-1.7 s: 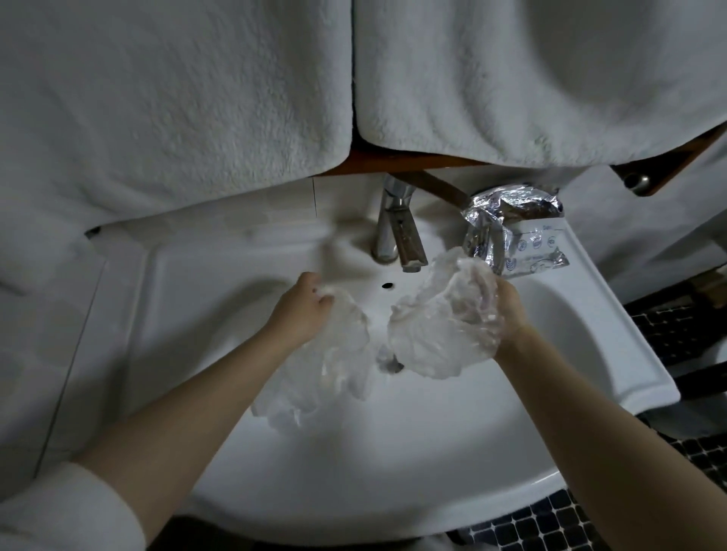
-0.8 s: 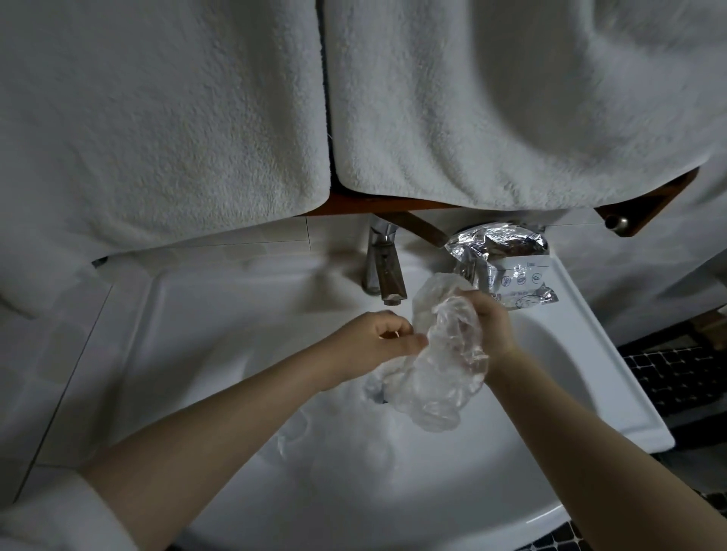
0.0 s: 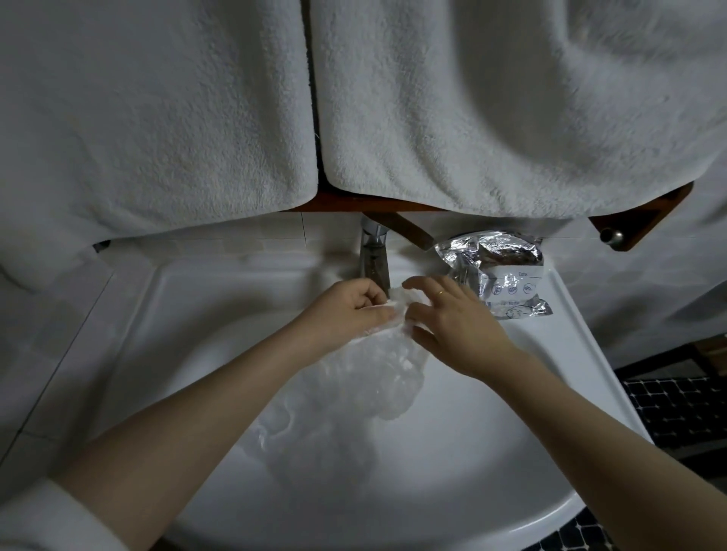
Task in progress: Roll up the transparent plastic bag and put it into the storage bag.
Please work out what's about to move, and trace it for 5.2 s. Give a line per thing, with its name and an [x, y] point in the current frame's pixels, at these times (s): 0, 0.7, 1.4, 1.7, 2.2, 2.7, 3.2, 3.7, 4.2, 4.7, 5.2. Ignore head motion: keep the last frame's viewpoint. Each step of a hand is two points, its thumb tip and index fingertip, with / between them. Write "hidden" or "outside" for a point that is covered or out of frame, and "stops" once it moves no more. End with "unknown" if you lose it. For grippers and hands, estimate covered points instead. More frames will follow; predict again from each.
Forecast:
transparent plastic bag: [384, 358] [428, 323] [414, 276] [425, 293] [417, 274] [411, 213] [411, 237] [419, 261] [421, 274] [441, 267] [435, 285]
left hand: [397, 306]/[390, 308] [414, 325]/[385, 257] [326, 253]/[333, 250] [329, 250]/[334, 256] [348, 242]/[362, 232] [339, 186]/[379, 244] [361, 226]/[380, 237] [382, 228]/[399, 239] [384, 287]/[404, 277] [404, 280]/[416, 267] [404, 281]/[411, 280]
right hand: [410, 336]/[413, 324] [452, 269]/[445, 258] [488, 241]/[467, 233] [525, 256]/[479, 258] [483, 253]/[451, 255] [429, 257]/[413, 238] [408, 338]/[392, 305] [446, 283]/[440, 285] [467, 285]/[466, 289] [516, 286]/[471, 275] [462, 282]/[449, 286]

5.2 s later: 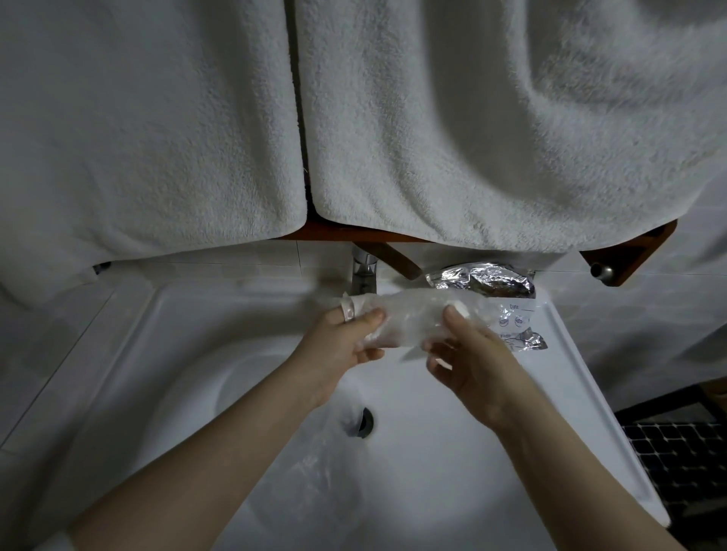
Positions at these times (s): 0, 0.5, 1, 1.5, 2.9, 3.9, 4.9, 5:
transparent plastic bag: [415, 316] [415, 308] [402, 311] [408, 356] [410, 337] [409, 363] [393, 358] [393, 354]
left hand: [384, 311]/[392, 309] [406, 322]/[410, 312] [374, 324]/[393, 319] [365, 343]/[380, 346] [382, 317]/[383, 310] [387, 346]/[391, 343] [388, 350]/[381, 334] [383, 342]/[380, 328]
right hand: [440, 313]/[429, 317] [411, 322]/[403, 330] [451, 315]/[446, 315] [489, 303]/[480, 343] [465, 320]/[468, 329] [457, 312]/[455, 289] [424, 345]/[430, 332] [426, 339]/[427, 331]

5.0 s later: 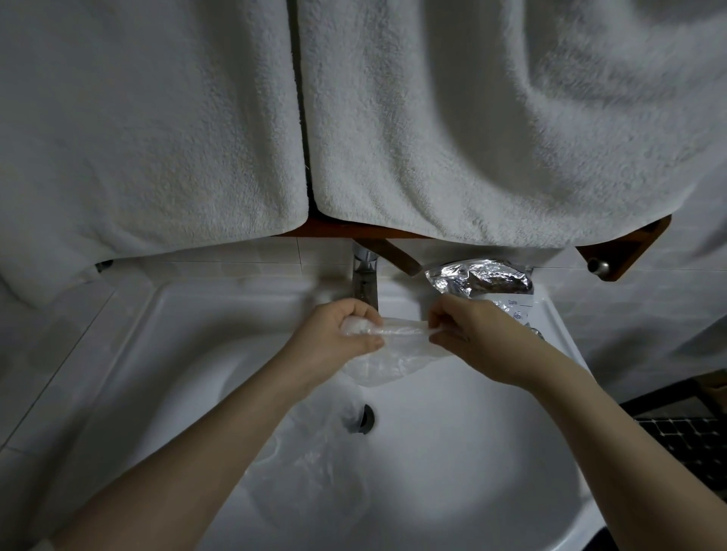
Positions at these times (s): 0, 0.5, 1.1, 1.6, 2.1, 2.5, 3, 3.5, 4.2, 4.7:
transparent plastic bag: [395, 348] [396, 343] [418, 338] [409, 332] [404, 333] [412, 329] [391, 335] [421, 329] [395, 323] [385, 310]
left hand: [385, 335]/[382, 322] [367, 327]/[378, 325] [413, 343]/[399, 349] [398, 336]/[398, 312] [403, 336]/[406, 307] [394, 322]/[394, 318] [376, 296]/[397, 294] [398, 342]/[406, 333] [388, 343]/[389, 322] [344, 275]/[352, 268]
right hand: [428, 332]/[429, 324] [441, 319]/[452, 336] [445, 307]/[455, 321] [440, 305]/[434, 299] [420, 338]/[437, 318] [434, 326]/[444, 322] [429, 320]/[447, 335] [453, 309]/[474, 331] [424, 317]/[426, 318] [427, 339]/[414, 339]

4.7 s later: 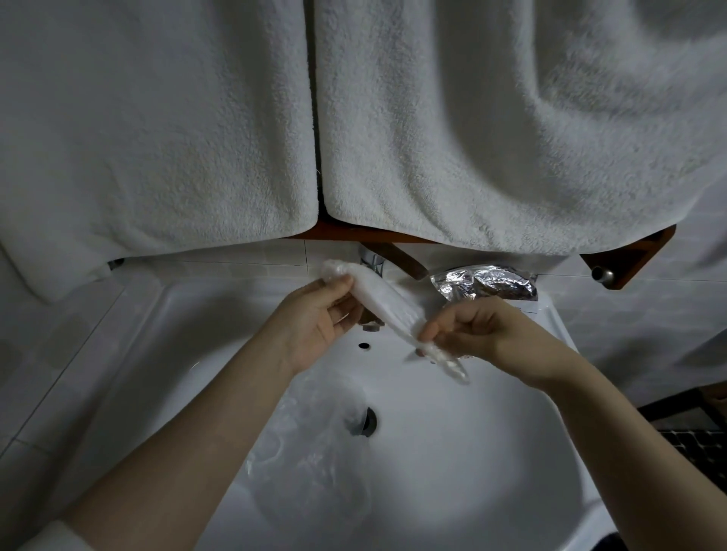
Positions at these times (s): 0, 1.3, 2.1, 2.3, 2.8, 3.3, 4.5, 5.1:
transparent plastic bag: [392, 312] [339, 296] [323, 300] [317, 306] [318, 308] [336, 300] [399, 313] [473, 334]
left hand: [353, 278]/[360, 270] [328, 273]/[349, 277] [315, 284]/[336, 279] [317, 291]/[336, 284] [311, 290]/[328, 282] [326, 310]/[340, 292] [400, 299]/[394, 292] [483, 335]/[475, 286]
right hand: [433, 342]/[421, 342] [375, 332]/[349, 324] [332, 301]/[347, 303] [336, 309]/[328, 314] [341, 337]/[326, 317] [339, 287]/[341, 301] [404, 305]/[397, 318] [453, 291]/[467, 323]

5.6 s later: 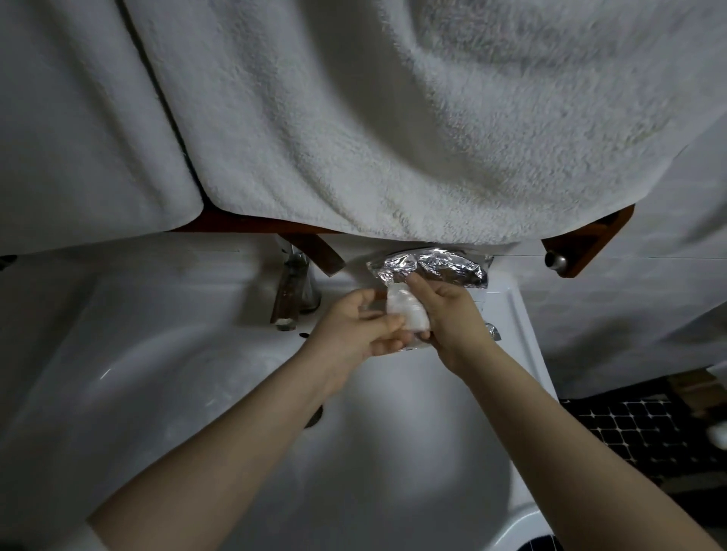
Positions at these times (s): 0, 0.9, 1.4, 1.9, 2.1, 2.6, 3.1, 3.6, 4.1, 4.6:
transparent plastic bag: [407, 309] [444, 279] [444, 268] [440, 310] hidden hidden hidden hidden hidden hidden
transparent plastic bag: hidden hidden hidden hidden hidden hidden hidden [241, 399] [213, 387] [225, 374]
silver foil storage bag: [443, 282] [430, 310] [428, 326] [412, 353] [415, 358] [421, 307] [427, 291] stops
left hand: [405, 317]/[403, 300] [390, 260]/[386, 268] [392, 286]/[395, 280] [387, 296]/[388, 298] [387, 297]/[389, 300] [373, 273]/[373, 271] [370, 316]/[378, 318] [230, 381]/[228, 338] [225, 341]/[214, 361] [197, 321]/[198, 338]
right hand: [403, 274]/[397, 302] [443, 275]/[450, 284] [450, 258]/[457, 280] [448, 302]/[450, 307] [427, 325]/[421, 329] [452, 274]/[443, 260] [422, 279]/[432, 258] [314, 399]/[311, 391] [223, 385]/[245, 363] [255, 361]/[257, 367]

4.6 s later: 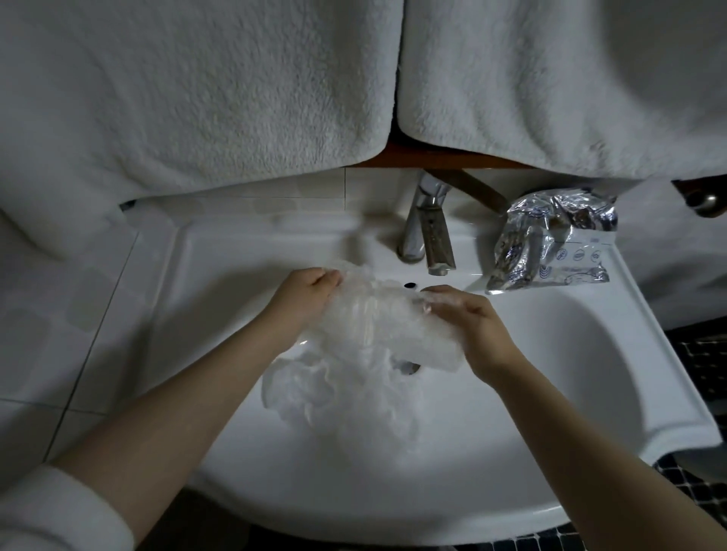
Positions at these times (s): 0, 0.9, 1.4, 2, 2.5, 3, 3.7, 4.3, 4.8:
transparent plastic bag: [381, 320] [419, 379] [421, 292] [432, 278] [431, 255] [458, 214] [410, 241] [421, 258] [456, 243]
left hand: [337, 269]/[344, 286] [385, 336]/[351, 336] [375, 277]/[385, 232] [349, 214]/[315, 228] [344, 198]/[374, 178] [355, 184]/[390, 256] [372, 223]/[398, 230] [384, 256]/[399, 259] [376, 266]/[418, 256]
right hand: [427, 305]/[417, 312] [432, 327]/[444, 368] [500, 259]/[497, 267] [520, 246]/[476, 241] [517, 232]/[488, 208] [420, 281]/[395, 247] [443, 299]/[447, 277] [445, 273]/[429, 271] [513, 321]/[474, 270]

